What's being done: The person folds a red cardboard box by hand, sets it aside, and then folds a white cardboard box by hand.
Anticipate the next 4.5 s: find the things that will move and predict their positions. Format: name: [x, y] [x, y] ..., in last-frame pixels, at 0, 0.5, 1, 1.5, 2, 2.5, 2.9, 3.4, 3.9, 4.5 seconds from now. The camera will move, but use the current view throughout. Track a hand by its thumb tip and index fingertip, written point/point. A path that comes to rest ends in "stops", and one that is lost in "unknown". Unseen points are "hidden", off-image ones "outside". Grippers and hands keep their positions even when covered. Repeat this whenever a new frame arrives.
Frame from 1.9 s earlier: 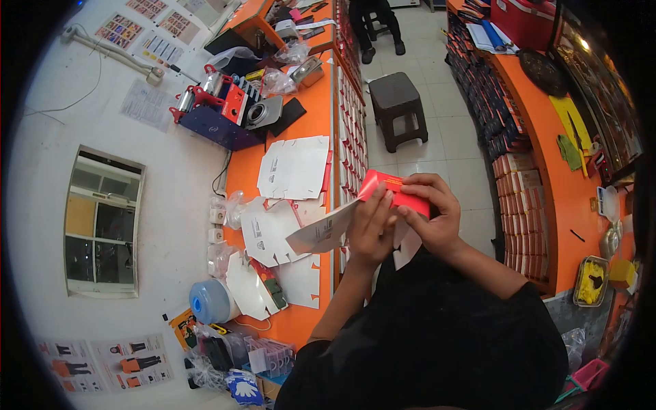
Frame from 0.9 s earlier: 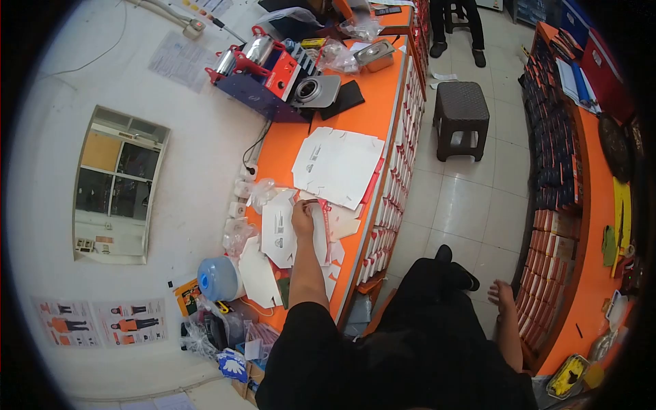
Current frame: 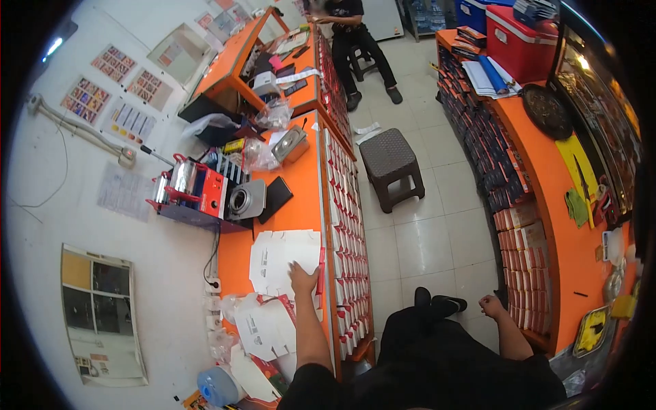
red and white cardboard box: [284, 261] [281, 261] [287, 272] [406, 337] [390, 367] [400, 369] [407, 365] [395, 398] [397, 398] [411, 396]
left hand: [313, 267]/[293, 262] [304, 265]/[300, 263] [310, 302]/[304, 292] [397, 373]/[401, 342] [411, 362]/[417, 351] [414, 363]/[427, 359] [415, 361]/[424, 357] [386, 382]/[384, 362] [401, 375]/[404, 368] [419, 368]/[418, 355]
right hand: [480, 300]/[481, 300] [498, 323]/[497, 324] [461, 314]/[464, 289] [425, 357]/[410, 352] [429, 380]/[428, 367] [432, 392]/[428, 378] [433, 382]/[423, 372] [430, 390]/[439, 367] [431, 383]/[426, 376] [451, 378]/[456, 360]

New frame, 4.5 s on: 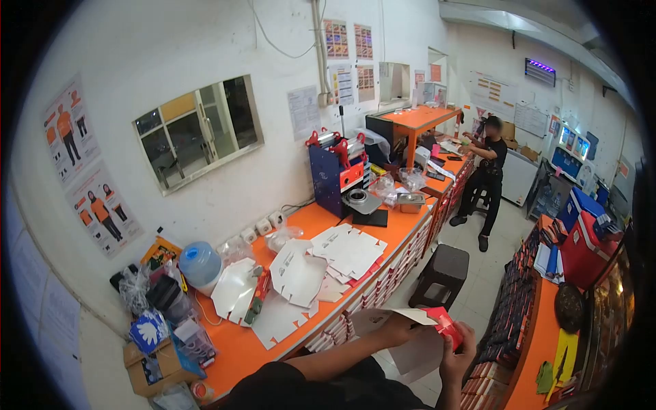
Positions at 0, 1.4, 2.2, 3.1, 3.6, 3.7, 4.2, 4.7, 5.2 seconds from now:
red and white cardboard box: [418, 330] [441, 312] [378, 286] [301, 271] stops
red and white cardboard box: [350, 251] [350, 251] [350, 251] [350, 251] [345, 246] [344, 246] [346, 249] [346, 219] [411, 306]
left hand: [426, 325]/[431, 316] [436, 316]/[449, 313] [394, 316]/[405, 303] [366, 272]/[355, 264] [350, 262]/[348, 263] [347, 266]/[345, 267] [343, 272]/[340, 269] [347, 250]/[345, 246] [399, 343]/[410, 320]
right hand: [449, 333]/[458, 321] [458, 331]/[471, 314] [444, 321]/[443, 307] [430, 409]/outside [445, 388]/[442, 391] [444, 388]/[440, 391] outside [418, 370]/[422, 368] [420, 329]/[427, 314]

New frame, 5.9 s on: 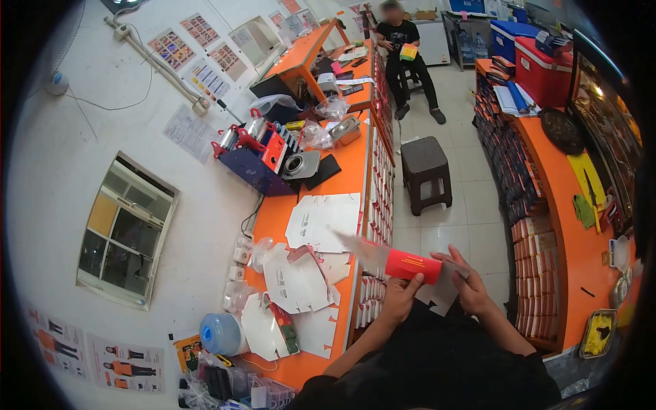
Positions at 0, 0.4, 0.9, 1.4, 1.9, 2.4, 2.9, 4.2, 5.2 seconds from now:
red and white cardboard box: [400, 264] [417, 256] [426, 258] [435, 258] [445, 261] [440, 261] [428, 248] [447, 262] [440, 261]
left hand: [419, 271]/[423, 263] [429, 264]/[437, 277] [443, 269]/[456, 277] [420, 243]/[417, 234] [440, 259]/[445, 252] [434, 260]/[438, 254] [434, 252]/[441, 242] [443, 271]/[452, 267] [460, 264]/[463, 245]
right hand: [446, 285]/[440, 256] [447, 296]/[439, 277] [447, 279]/[451, 254] [457, 285]/[467, 255] [477, 266]/[488, 237] [472, 262]/[473, 244] [465, 252]/[457, 241] [480, 275]/[477, 261] [477, 269]/[475, 252]

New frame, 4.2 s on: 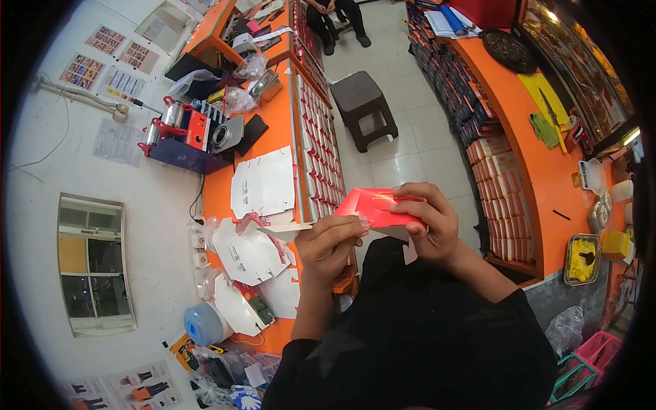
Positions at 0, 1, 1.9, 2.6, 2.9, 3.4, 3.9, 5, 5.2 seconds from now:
red and white cardboard box: [359, 215] [351, 214] [290, 133] [225, 243] [213, 224] stops
red and white cardboard box: [262, 184] [262, 184] [262, 184] [262, 184] [262, 184] [253, 184] [254, 185] [224, 171] [220, 158]
left hand: [359, 224]/[365, 220] [380, 212]/[375, 192] [342, 183]/[320, 160] [257, 237]/[251, 234] [265, 191]/[250, 197] [274, 179]/[273, 182] [272, 175]/[274, 178] [227, 170]/[227, 169] [229, 154]/[223, 148]
right hand: [399, 227]/[397, 208] [395, 220]/[391, 198] [342, 145]/[339, 136] [292, 177]/[296, 180] [298, 149]/[306, 151] [279, 138]/[290, 142] [268, 164]/[278, 170] [241, 152]/[247, 156] [220, 146]/[222, 150]

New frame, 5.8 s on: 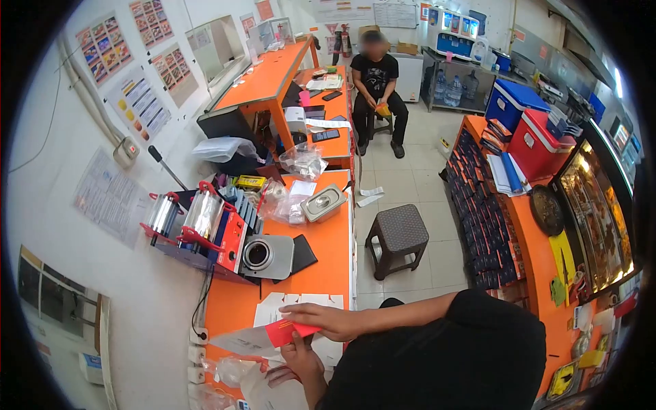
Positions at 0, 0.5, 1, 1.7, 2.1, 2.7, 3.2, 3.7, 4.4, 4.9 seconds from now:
red and white cardboard box: [269, 337] [280, 325] [300, 308] [301, 319] [303, 323] [325, 326] [290, 319] [301, 308] [280, 322] [280, 325]
left hand: [293, 330]/[289, 319] [292, 329]/[300, 321] outside unknown
right hand: [307, 329]/[286, 317] [317, 339]/[295, 321] [315, 302]/[303, 279] [319, 308]/[309, 287] [323, 307]/[312, 286] [323, 304]/[316, 285] [321, 325]/[306, 296] [320, 300]/[315, 276] [307, 311]/[299, 307] [312, 305]/[302, 302]

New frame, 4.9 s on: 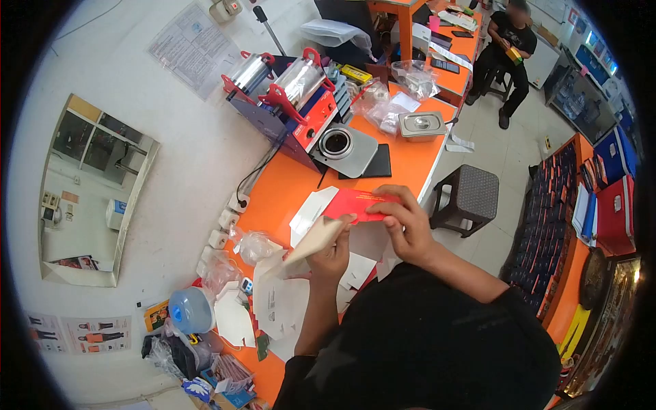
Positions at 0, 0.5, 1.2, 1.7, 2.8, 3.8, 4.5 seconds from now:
red and white cardboard box: [338, 220] [341, 235] [333, 244] [319, 240] [326, 297] stops
red and white cardboard box: [313, 215] [313, 215] [313, 215] [313, 215] [313, 215] [352, 227] [396, 212]
left hand: [344, 222]/[349, 214] [340, 234]/[344, 234] [344, 236]/[355, 227] [377, 254]/[373, 231] [376, 250]/[353, 232] [358, 250]/[356, 241] [399, 233]/[404, 222]

